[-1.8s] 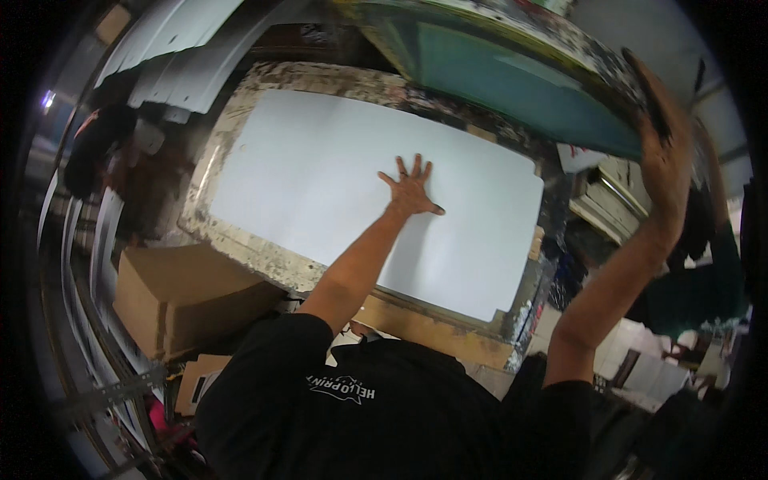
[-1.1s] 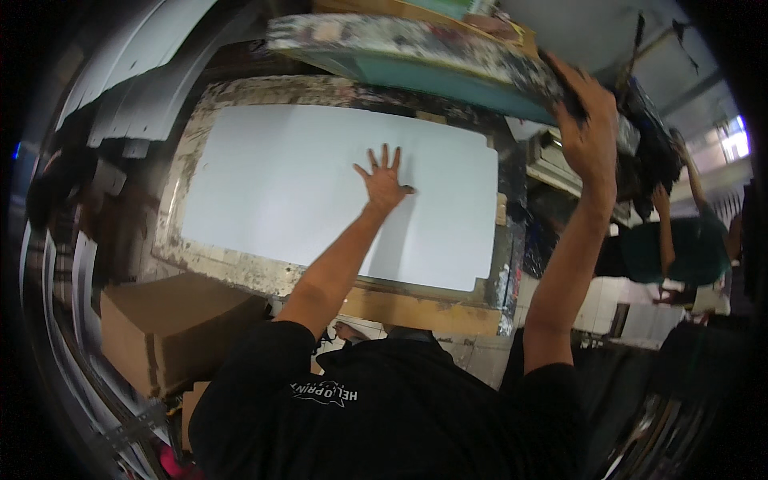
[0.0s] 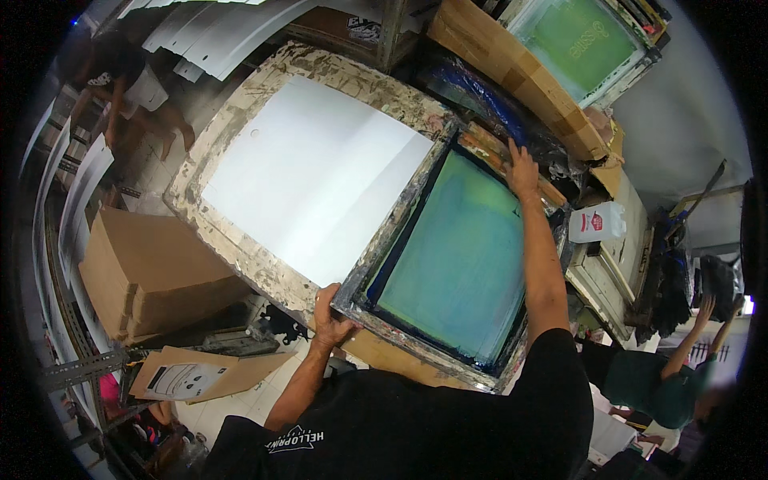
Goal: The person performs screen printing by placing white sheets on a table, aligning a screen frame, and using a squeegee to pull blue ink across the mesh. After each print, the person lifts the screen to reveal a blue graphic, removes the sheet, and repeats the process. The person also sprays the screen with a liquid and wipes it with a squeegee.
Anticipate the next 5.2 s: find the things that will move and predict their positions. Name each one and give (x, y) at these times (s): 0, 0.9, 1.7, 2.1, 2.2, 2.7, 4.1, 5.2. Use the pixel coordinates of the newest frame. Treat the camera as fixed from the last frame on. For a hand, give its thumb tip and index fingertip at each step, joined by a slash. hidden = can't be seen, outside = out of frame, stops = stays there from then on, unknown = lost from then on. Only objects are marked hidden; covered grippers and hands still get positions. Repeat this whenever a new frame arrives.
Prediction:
screen frame with blue-green mesh: (454, 254) (461, 255) (462, 252) (461, 244) (459, 250) (448, 254) (540, 269) (464, 253)
wooden squeegee: (510, 164) (476, 274) (446, 315) (461, 288) (469, 274) (500, 193) (526, 171) (526, 171)
left hand: (365, 321)/(338, 285) (361, 312)/(342, 280) (361, 308)/(346, 279) (356, 314)/(346, 286) (357, 315)/(346, 287) (351, 322)/(342, 292) (372, 220)/(336, 161) (356, 312)/(334, 277)
right hand: (507, 168)/(511, 142) (470, 276)/(468, 257) (440, 325)/(443, 292) (455, 298)/(464, 265) (463, 282)/(472, 250) (495, 204)/(504, 171) (580, 334)/(604, 301) (496, 279)/(519, 240)

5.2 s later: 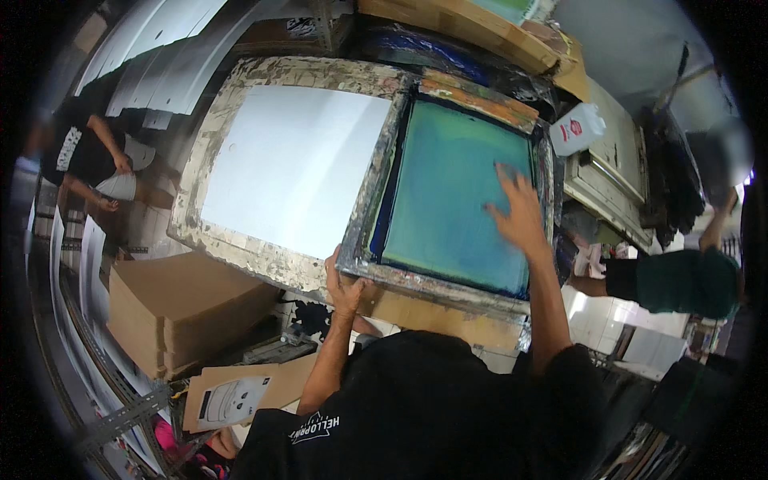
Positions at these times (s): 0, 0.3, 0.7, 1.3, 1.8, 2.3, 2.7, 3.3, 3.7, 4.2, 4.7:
screen frame with blue-green mesh: (456, 192) (446, 200) (452, 200) (459, 194) (459, 192) (451, 194) (448, 199) (466, 195) (509, 154) (488, 180) (457, 199)
wooden squeegee: (480, 100) (483, 103) (482, 113) (455, 279) (454, 264) (469, 179) (476, 116) (484, 98) stops
left hand: (369, 277)/(340, 249) (368, 280)/(343, 256) (370, 279)/(344, 255) (376, 274)/(349, 248) (371, 275)/(351, 251) (371, 282)/(351, 258) (369, 285)/(348, 262) (366, 270)/(327, 245) (372, 117)/(349, 106) (352, 227)/(326, 201) (365, 290)/(317, 263)
right hand: (491, 204)/(500, 161) (476, 105)/(474, 80) (475, 115)/(467, 99) (456, 278)/(444, 254) (452, 274)/(444, 236) (469, 191)/(467, 156) (471, 126)/(470, 95) (546, 154)/(546, 105) (667, 288)/(684, 275) (602, 210)/(618, 207) (568, 129)/(592, 134)

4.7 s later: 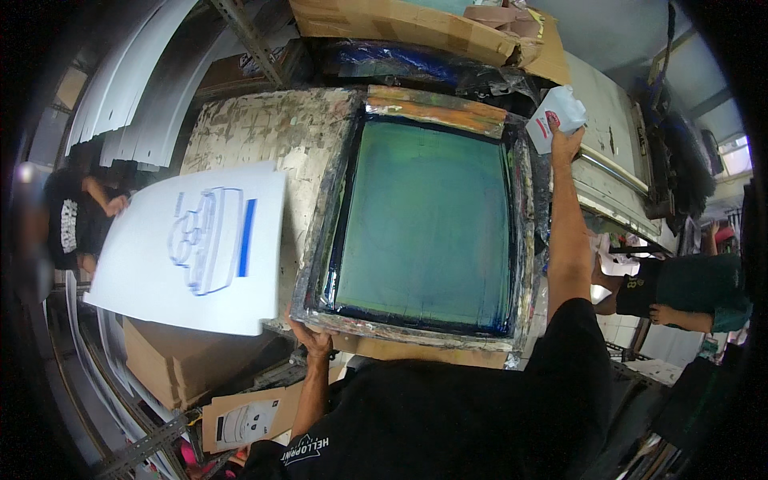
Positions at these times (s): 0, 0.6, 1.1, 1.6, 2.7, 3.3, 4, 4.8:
wooden squeegee: (436, 112) (436, 112) (436, 112) (436, 112) (436, 112) (436, 112) (432, 129) (436, 135)
white plastic jug with red label: (556, 118) (527, 143) (472, 126) (506, 130) (549, 112) (547, 119) stops
left hand: (336, 329)/(291, 306) (345, 321)/(306, 301) (347, 326)/(313, 301) (347, 325)/(313, 298) (342, 324)/(306, 300) (345, 325)/(310, 301) (355, 323)/(315, 301) (355, 323)/(315, 300)
right hand: (543, 117)/(573, 118) (528, 149)/(518, 123) (470, 137)/(457, 112) (499, 140)/(486, 112) (541, 117)/(566, 108) (452, 110)/(464, 79) (440, 135)/(425, 117) (447, 141)/(430, 122)

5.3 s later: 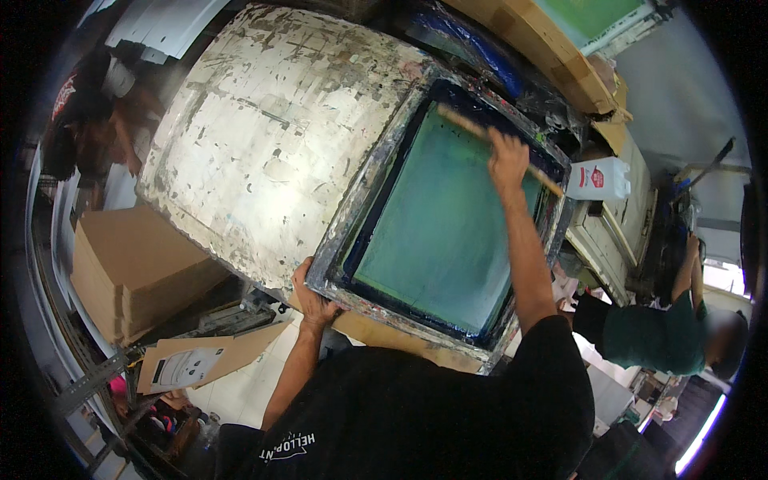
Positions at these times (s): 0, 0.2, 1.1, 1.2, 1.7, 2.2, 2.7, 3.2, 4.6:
screen frame with blue-green mesh: (440, 218) (442, 216) (438, 221) (440, 222) (443, 213) (441, 218) (445, 216) (438, 222) (432, 241)
wooden squeegee: (502, 146) (514, 138) (506, 153) (496, 161) (507, 137) (506, 139) (509, 137) (510, 131) (531, 121)
left hand: (351, 300)/(309, 260) (351, 299)/(310, 259) (351, 298)/(310, 260) (350, 299)/(310, 261) (348, 300)/(309, 260) (349, 298)/(308, 259) (349, 297)/(307, 258) (349, 297)/(310, 257) (369, 293)/(324, 250)
right hand: (495, 154)/(490, 129) (511, 139)/(506, 116) (499, 158)/(495, 132) (493, 165)/(488, 140) (500, 143)/(497, 120) (498, 148)/(494, 123) (502, 139)/(499, 117) (504, 136)/(501, 111) (512, 111)/(519, 97)

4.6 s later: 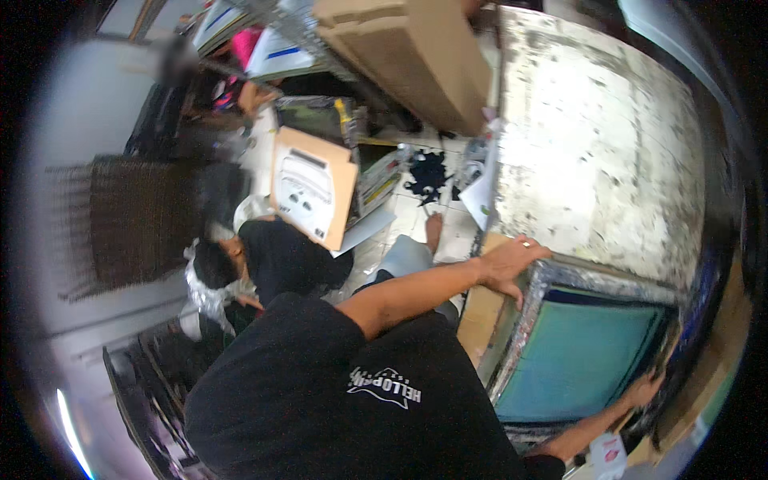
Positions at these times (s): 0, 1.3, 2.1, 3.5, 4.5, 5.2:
screen frame with blue-green mesh: (582, 354) (593, 358) (637, 398) (651, 390) (643, 402) (646, 415)
wooden squeegee: (648, 382) (574, 383) hidden hidden hidden hidden
small screen frame with black mesh: (314, 120) (314, 120) (314, 120) (318, 118) (245, 100) (254, 39)
left hand: (519, 308)/(546, 253) (519, 308)/(550, 250) (534, 226)/(548, 159) (331, 111)/(338, 96) (221, 90)/(226, 74) (188, 36)/(184, 17)
right hand: (656, 365)/(664, 366) (574, 376)/(591, 374) (613, 456)/(619, 475) unknown

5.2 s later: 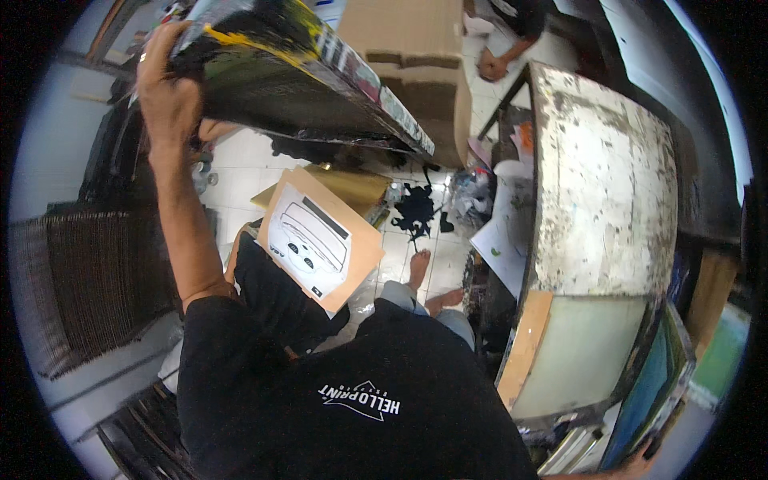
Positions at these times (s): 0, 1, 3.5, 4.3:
small screen frame with black mesh: (300, 84) (467, 255) (464, 229) (464, 229)
cardboard sheet with black-and-white design: (314, 240) (314, 240) (308, 235) (272, 263)
left hand: (183, 62)/(184, 26) (464, 283)/(485, 271) (316, 211)/(320, 208) (235, 277)/(240, 270)

